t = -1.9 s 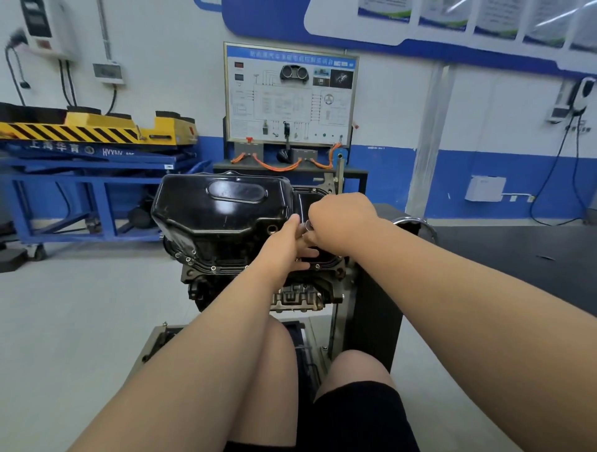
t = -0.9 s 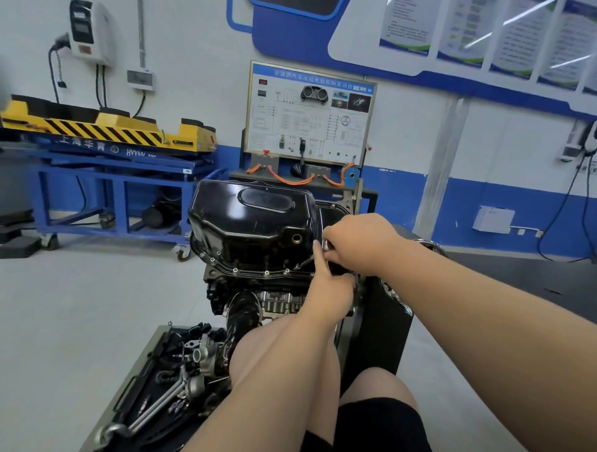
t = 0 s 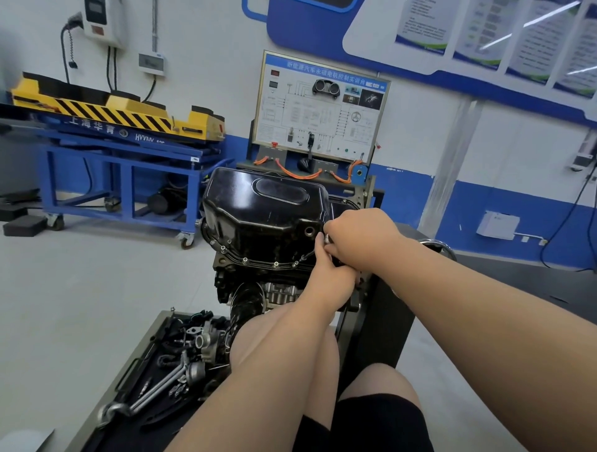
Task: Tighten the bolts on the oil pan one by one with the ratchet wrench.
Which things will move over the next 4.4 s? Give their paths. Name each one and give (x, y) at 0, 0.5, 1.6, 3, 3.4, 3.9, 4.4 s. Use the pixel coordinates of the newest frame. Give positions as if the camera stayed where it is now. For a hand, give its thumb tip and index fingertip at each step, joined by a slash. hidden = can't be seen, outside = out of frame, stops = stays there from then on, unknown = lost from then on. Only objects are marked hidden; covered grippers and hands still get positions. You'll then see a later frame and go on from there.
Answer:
ratchet wrench with red handle: (327, 239) (325, 238) (316, 221) (323, 230) stops
left hand: (353, 274)/(323, 227) (352, 273)/(322, 226) (316, 233)/(308, 239) (320, 238)/(320, 242) (323, 238)/(323, 244) (320, 240)/(320, 243) (319, 236)/(322, 241)
right hand: (327, 234)/(338, 236) (324, 233)/(334, 235) (310, 221)/(315, 215) (321, 231)/(318, 213) (315, 236)/(322, 219) (315, 234)/(320, 215) (318, 233)/(327, 221)

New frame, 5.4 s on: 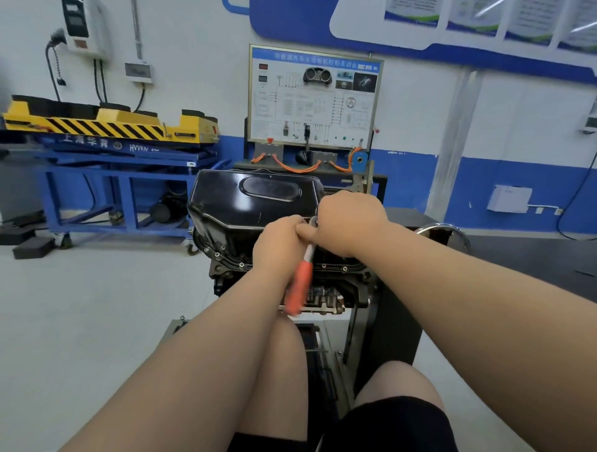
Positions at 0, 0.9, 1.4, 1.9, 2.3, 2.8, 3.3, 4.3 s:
ratchet wrench with red handle: (305, 262) (322, 263) (329, 264) (308, 224) (339, 257) (311, 223) stops
right hand: (298, 220)/(332, 225) (299, 219)/(326, 222) (298, 225)/(323, 228) (306, 222)/(318, 214) (300, 224)/(319, 220) (307, 223)/(312, 210) (312, 222)/(311, 206) (308, 226)/(328, 221)

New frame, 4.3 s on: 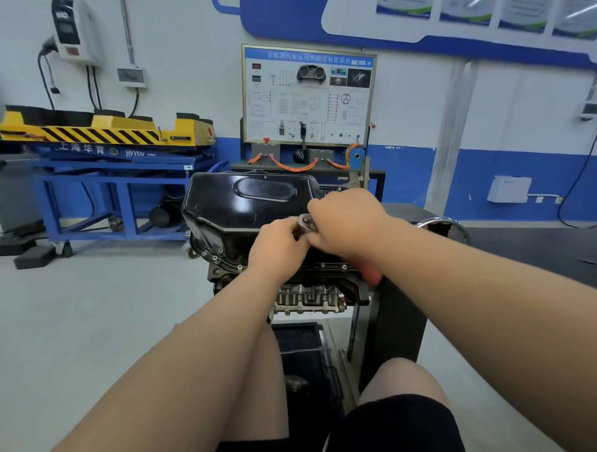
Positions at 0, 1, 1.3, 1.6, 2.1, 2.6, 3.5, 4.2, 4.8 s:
ratchet wrench with red handle: (311, 225) (330, 255) (303, 262) (303, 220) (308, 222) (298, 222) (305, 223) (297, 230) (259, 223)
left hand: (302, 236)/(309, 235) (298, 230)/(292, 240) (294, 224)/(295, 232) (303, 233)/(291, 236) (310, 236)/(308, 241) (306, 235)/(305, 243) (311, 234)/(306, 234) (290, 246)/(294, 251) (263, 238)/(254, 252)
right hand: (304, 226)/(324, 221) (294, 220)/(322, 217) (293, 213)/(323, 222) (299, 220)/(323, 219) (308, 218)/(316, 215) (301, 217)/(313, 218) (307, 221)/(315, 219) (296, 231)/(312, 229) (255, 222)/(266, 211)

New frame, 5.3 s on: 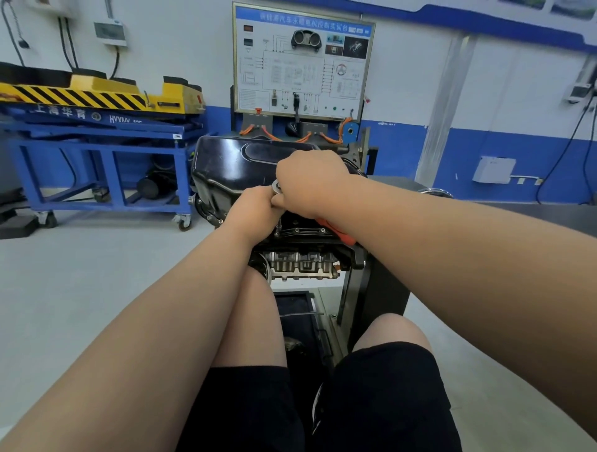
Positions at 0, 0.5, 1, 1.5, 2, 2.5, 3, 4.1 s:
ratchet wrench with red handle: (323, 222) (313, 231) (282, 197) (283, 191) (295, 228) (289, 192) (308, 230) (295, 233)
left hand: (276, 202)/(272, 211) (275, 209)/(274, 218) (285, 209)/(277, 212) (291, 204)/(283, 207) (285, 202)/(286, 209) (290, 200)/(283, 210) (286, 203)/(282, 211) (283, 201)/(280, 213)
right hand: (275, 187)/(297, 186) (277, 189)/(297, 191) (284, 191)/(288, 184) (288, 184)/(297, 184) (287, 186)/(306, 184) (292, 186)/(295, 181) (283, 184)/(303, 183) (281, 189)/(305, 184)

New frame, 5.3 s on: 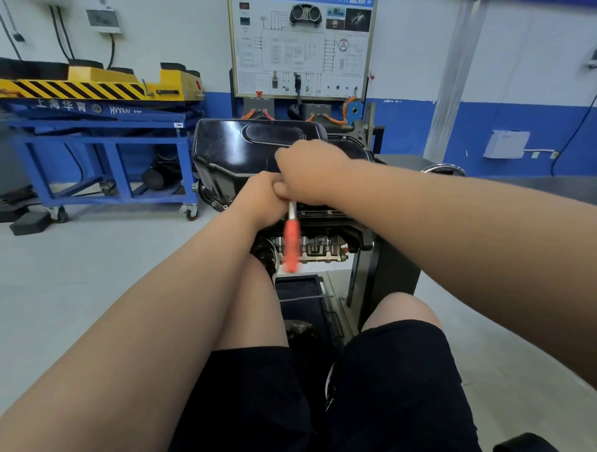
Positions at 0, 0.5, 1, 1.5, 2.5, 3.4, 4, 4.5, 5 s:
ratchet wrench with red handle: (292, 224) (309, 228) (305, 241) (287, 232) (289, 173) (292, 176) (295, 168) (294, 173) (284, 224)
left hand: (280, 195)/(279, 202) (274, 201)/(283, 210) (294, 201)/(303, 200) (291, 189)/(294, 195) (300, 179)/(302, 166) (299, 182)/(302, 170) (306, 174)/(299, 161) (302, 178)/(299, 165) (297, 179)/(281, 186)
right hand: (280, 176)/(287, 159) (279, 191)/(291, 172) (313, 225)/(297, 213) (289, 192)/(282, 175) (290, 191)/(292, 197) (292, 192)/(291, 196) (294, 186)/(295, 196) (295, 190)/(296, 199) (286, 192)/(289, 196)

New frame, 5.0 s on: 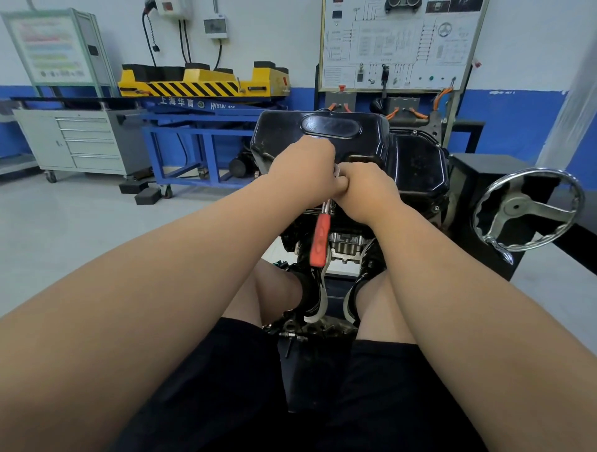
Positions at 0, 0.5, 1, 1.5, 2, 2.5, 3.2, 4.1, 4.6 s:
ratchet wrench with red handle: (324, 217) (336, 166) (317, 216) (270, 157) (300, 133) (285, 139) (296, 217) (306, 218) (337, 178)
left hand: (341, 172)/(323, 178) (340, 171)/(320, 172) (339, 171)/(318, 174) (335, 172)/(333, 166) (325, 169)/(343, 159) (331, 168)/(338, 159) (339, 176)/(329, 171) (341, 181)/(321, 179) (336, 177)/(326, 172)

